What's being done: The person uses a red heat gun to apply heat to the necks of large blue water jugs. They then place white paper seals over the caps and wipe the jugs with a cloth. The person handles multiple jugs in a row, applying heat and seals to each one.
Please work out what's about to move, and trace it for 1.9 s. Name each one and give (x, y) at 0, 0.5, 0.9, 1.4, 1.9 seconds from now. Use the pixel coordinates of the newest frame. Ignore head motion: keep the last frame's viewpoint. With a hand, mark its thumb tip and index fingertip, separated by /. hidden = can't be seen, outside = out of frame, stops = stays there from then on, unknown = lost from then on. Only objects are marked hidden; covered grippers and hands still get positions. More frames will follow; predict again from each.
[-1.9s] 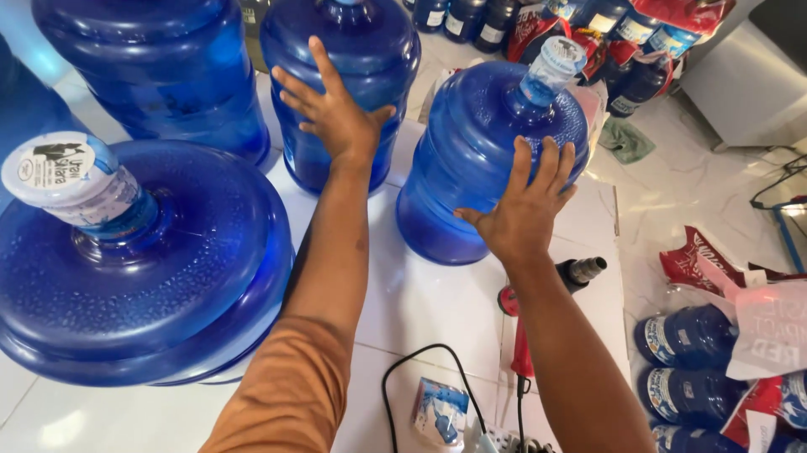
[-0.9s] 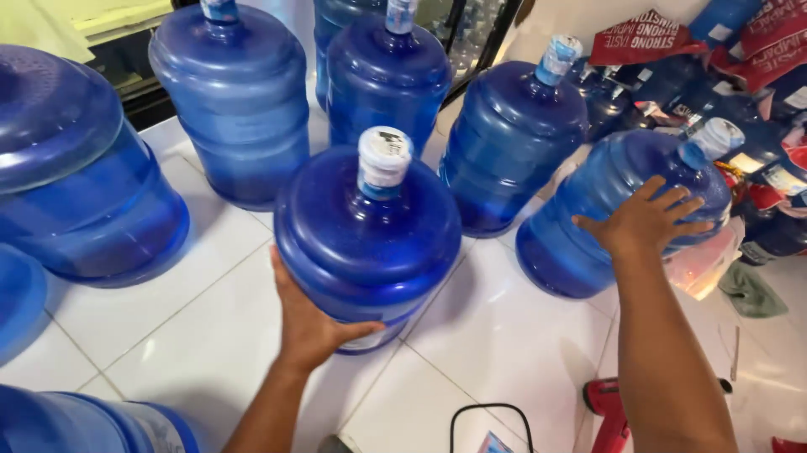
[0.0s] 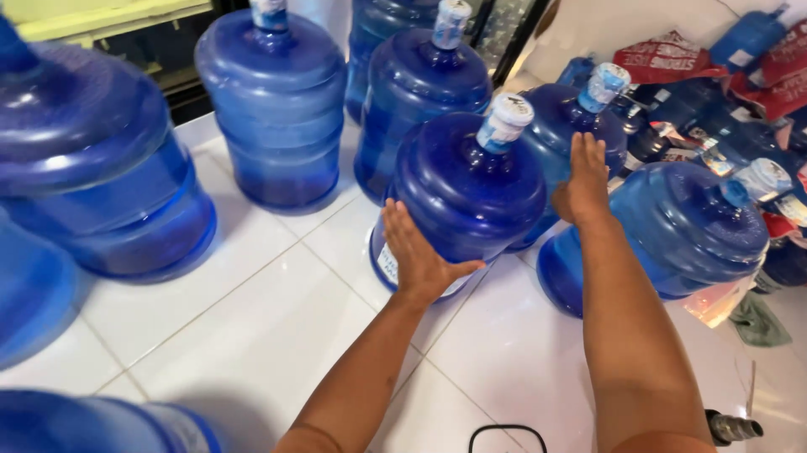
dark blue water jug with white label and sealed cap: (460, 195) (450, 223) stops
blue water jug with light blue cap: (101, 425) (101, 425) (101, 425) (139, 430) (281, 358)
left hand: (482, 273)/(396, 205) (444, 369)/(423, 334) outside outside outside
right hand: (558, 190)/(574, 139) (435, 327)/(436, 312) outside outside (360, 409)/(349, 369)

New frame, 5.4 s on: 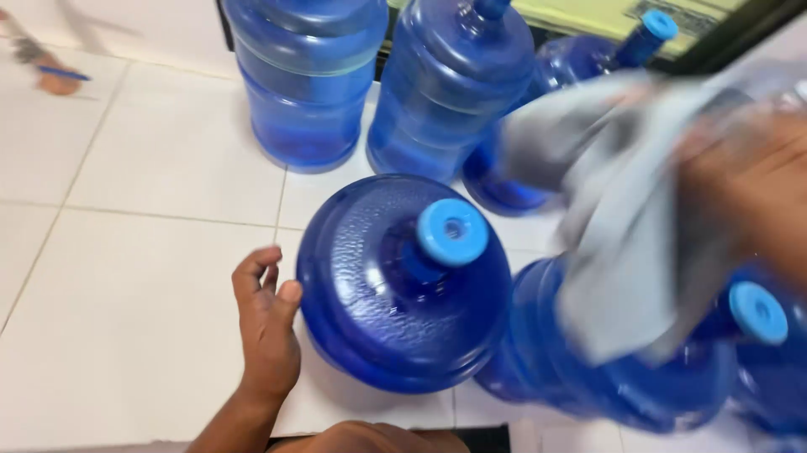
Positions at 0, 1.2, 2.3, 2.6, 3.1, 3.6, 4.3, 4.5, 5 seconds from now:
blue water jug with light blue cap: (605, 352) (605, 352) (605, 352) (605, 352) (605, 352) (605, 352) (670, 338) (691, 341) (708, 339)
dark blue water jug with droplets and light blue cap: (403, 283) (366, 273) (406, 258) (403, 263) (408, 295) (400, 282) (474, 285) (513, 296) (518, 311)
grey-blue cloth: hidden outside (531, 4) outside (296, 157) (292, 312) stops
left hand: (285, 291)/(276, 257) outside (496, 52)/(502, 34) outside (285, 188)/(277, 124) (279, 279)/(307, 238) (406, 347)/(433, 316) (428, 291)/(451, 263) outside

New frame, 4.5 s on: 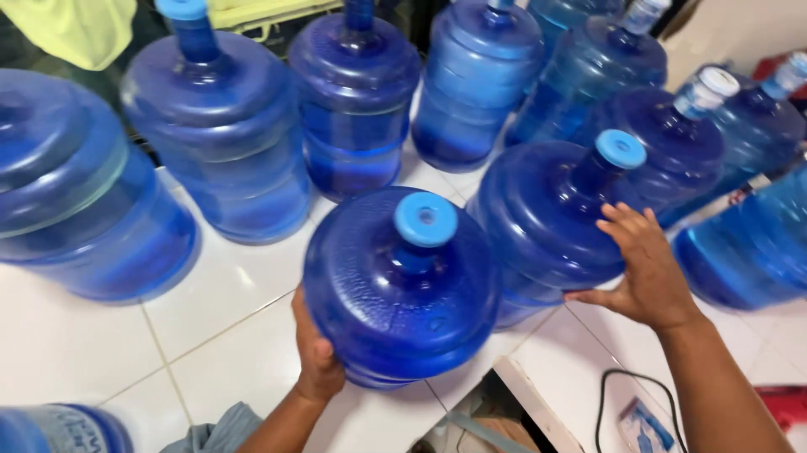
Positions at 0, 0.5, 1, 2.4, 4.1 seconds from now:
pale blue water jug with light blue cap: (221, 136) (237, 134) (258, 165) (263, 187) hidden
dark blue water jug with light blue cap: (356, 103) (356, 103) (356, 103) (390, 109) hidden
left hand: (316, 344)/(332, 295) (145, 3)/(149, 39) (196, 76)/(160, 92) (201, 132)/(175, 121) outside
right hand: (573, 308)/(595, 229) (588, 225)/(602, 216) (595, 219)/(610, 207) (443, 128)/(401, 74) outside

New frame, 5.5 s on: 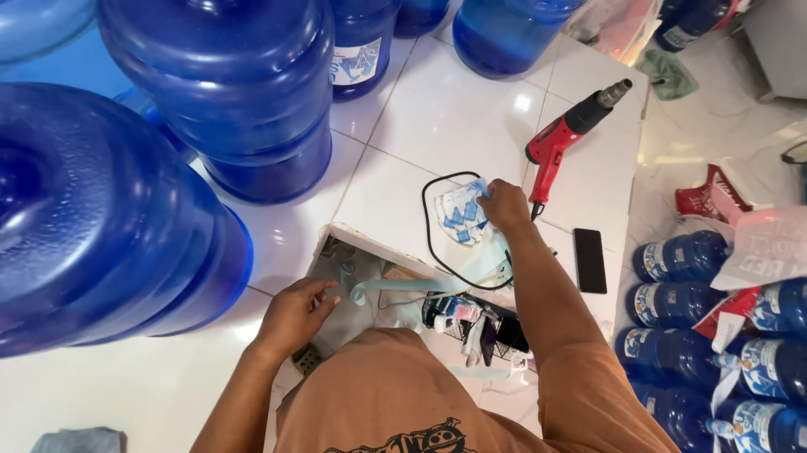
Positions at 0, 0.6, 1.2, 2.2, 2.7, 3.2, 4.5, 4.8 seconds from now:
white and blue cap seal: (469, 201) (472, 199) (444, 179) outside outside outside outside outside
left hand: (332, 298)/(335, 281) (419, 246)/(405, 239) (433, 172)/(429, 181) outside outside outside outside outside
right hand: (479, 199)/(488, 186) (478, 190)/(485, 206) (459, 175)/(456, 186) outside outside outside outside outside

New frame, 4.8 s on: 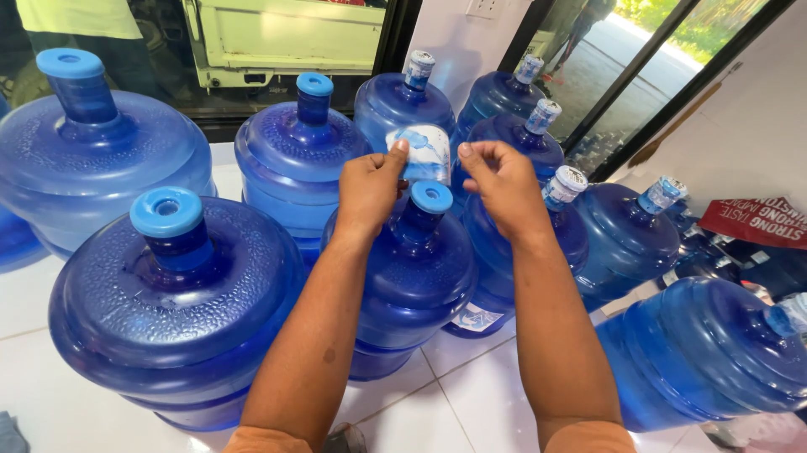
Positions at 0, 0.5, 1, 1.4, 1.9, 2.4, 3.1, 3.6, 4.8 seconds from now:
white and blue cap seal: (420, 154) (429, 149) (432, 158) (428, 159) (429, 165) (433, 196) (431, 190) (433, 193) hidden
left hand: (402, 141)/(405, 177) (429, 158)/(403, 194) (430, 183)/(423, 184) (423, 164)/(415, 182) (427, 197)/(420, 186) (428, 221)/(420, 192) (436, 216)/(406, 166) (410, 171)/(410, 171) (430, 344)/(384, 279)
right hand: (456, 147)/(459, 152) (436, 174)/(443, 190) (434, 188)/(428, 184) (443, 183)/(427, 195) (447, 184)/(434, 194) (429, 227)/(423, 200) (442, 200)/(442, 170) (464, 180)/(463, 151) outside

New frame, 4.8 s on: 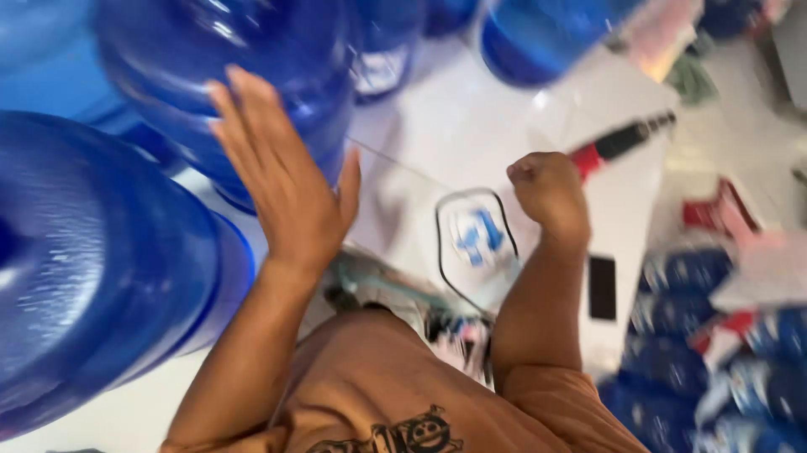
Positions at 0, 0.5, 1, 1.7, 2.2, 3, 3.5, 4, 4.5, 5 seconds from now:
white and blue cap seal: hidden (477, 225) (493, 219) (498, 222) (126, 172) outside outside outside outside outside
left hand: (349, 141)/(236, 101) (350, 338)/(353, 315) (388, 290)/(393, 270) (503, 242)/(489, 237) (76, 387)/(70, 283) outside outside outside outside outside
right hand: (513, 171)/(513, 182) (475, 228)/(496, 229) (494, 227)/(495, 233) (509, 237)/(495, 247) (278, 164)/(314, 164) outside outside outside outside outside

